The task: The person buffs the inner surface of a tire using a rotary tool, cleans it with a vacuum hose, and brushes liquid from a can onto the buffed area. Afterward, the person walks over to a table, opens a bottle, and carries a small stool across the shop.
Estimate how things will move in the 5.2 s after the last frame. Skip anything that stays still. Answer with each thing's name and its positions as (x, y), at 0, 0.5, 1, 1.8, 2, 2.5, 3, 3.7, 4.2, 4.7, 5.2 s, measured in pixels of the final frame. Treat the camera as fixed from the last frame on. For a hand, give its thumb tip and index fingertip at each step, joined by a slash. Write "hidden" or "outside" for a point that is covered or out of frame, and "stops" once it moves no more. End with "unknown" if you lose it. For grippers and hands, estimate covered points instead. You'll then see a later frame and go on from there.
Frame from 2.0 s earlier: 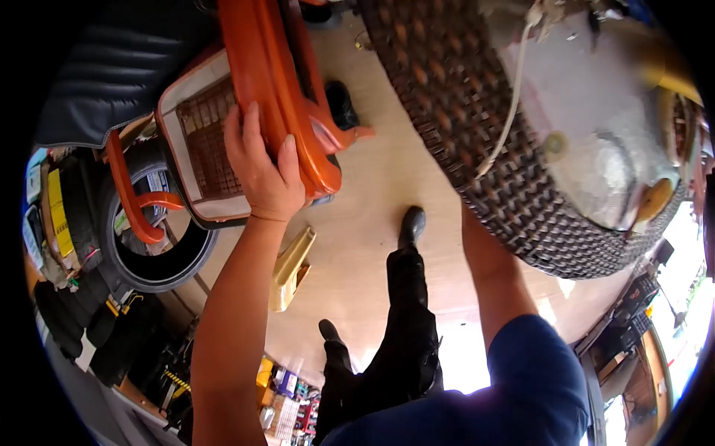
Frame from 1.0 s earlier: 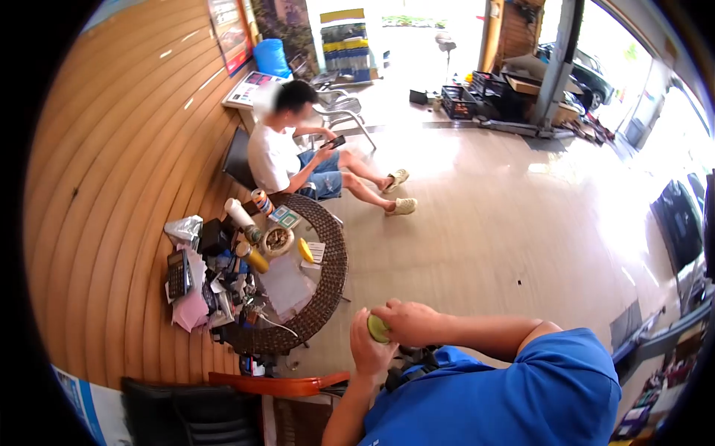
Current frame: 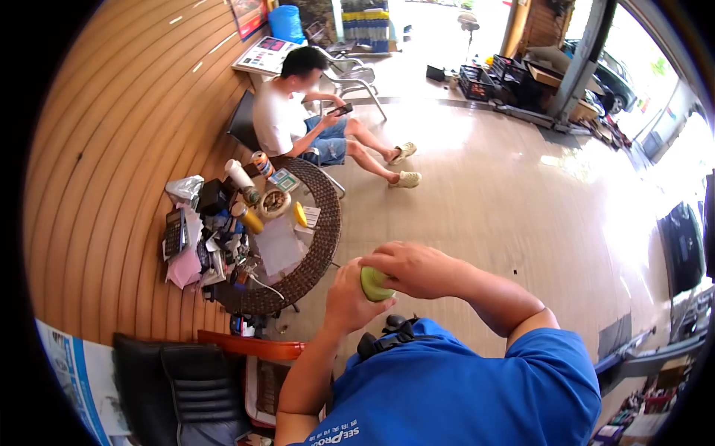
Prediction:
clear bottle with green top: (374, 284) (365, 270) (326, 249) hidden hidden hidden hidden hidden hidden hidden hidden
small green bottle cap: hidden (381, 259) (405, 246) hidden hidden hidden hidden hidden hidden hidden hidden
left hand: (391, 300)/(370, 264) (383, 288)/(360, 251) (352, 278)/(302, 228) unknown
right hand: (386, 291)/(366, 260) (380, 276)/(369, 248) (408, 265)/(396, 231) (402, 279)/(394, 253) (398, 279)/(391, 254) (392, 281)/(385, 257) (392, 281)/(386, 259) unknown

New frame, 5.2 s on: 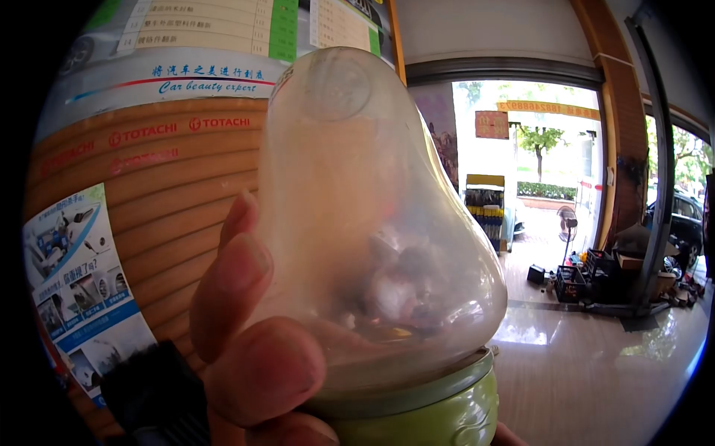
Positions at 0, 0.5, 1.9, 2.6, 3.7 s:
clear bottle with green top: (378, 262) (412, 396) outside outside hidden
small green bottle cap: hidden (475, 395) (410, 439) outside hidden
left hand: outside/(212, 337) (433, 401)/(413, 340) outside/(402, 434) outside (311, 445)/(296, 438)
right hand: (444, 423)/(445, 409) (469, 406)/(471, 388) outside/(406, 433) outside (384, 439)/(388, 429)

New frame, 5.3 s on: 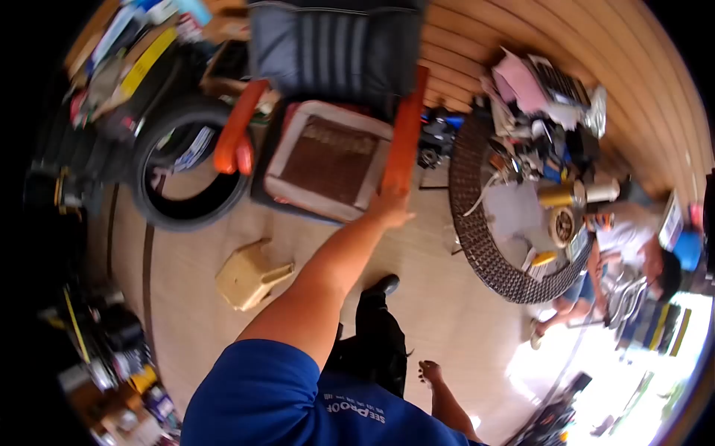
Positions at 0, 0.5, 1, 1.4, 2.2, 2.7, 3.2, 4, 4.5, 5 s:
left hand: (412, 214)/(405, 187) (202, 387)/(198, 387) (291, 422)/(301, 423) (248, 432)/(252, 430) (207, 414)/(209, 414) (155, 375)/(158, 373) (130, 359)/(132, 359) (104, 327)/(109, 330) (65, 314)/(62, 321) (67, 305)/(67, 311)
right hand: (418, 361)/(421, 360) (361, 316)/(365, 314) (229, 261)/(225, 255) (209, 352)/(214, 348) (172, 323)/(176, 317) (154, 307)/(158, 304) (133, 309)/(138, 308) (101, 248)/(106, 248) (115, 249)/(119, 246) (93, 232)/(96, 232)

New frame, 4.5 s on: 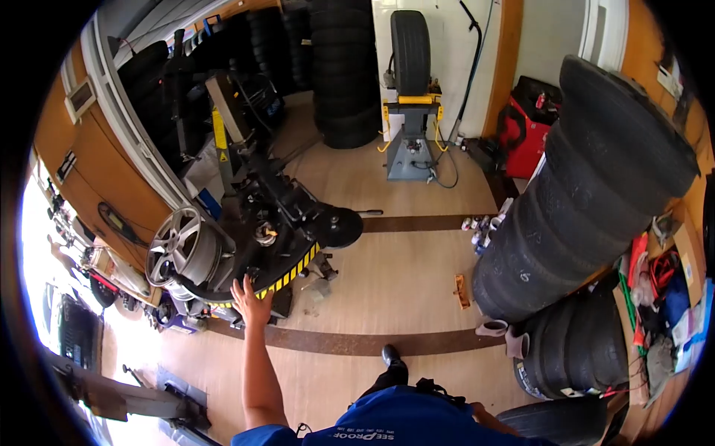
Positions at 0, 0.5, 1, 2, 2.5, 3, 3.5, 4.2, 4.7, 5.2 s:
curved black tire changer arm with yellow stripes: (266, 287) (268, 289) (285, 302) (298, 278) stops
left hand: (270, 294)/(244, 276) (290, 280)/(273, 275) (316, 271)/(299, 276) (336, 244)/(319, 247) stops
right hand: (460, 409)/(463, 409) (467, 346)/(469, 351) (462, 292)/(463, 297) (465, 303)/(470, 308) (461, 299)/(464, 304) (461, 307)/(470, 312) (461, 301)/(464, 306) stops

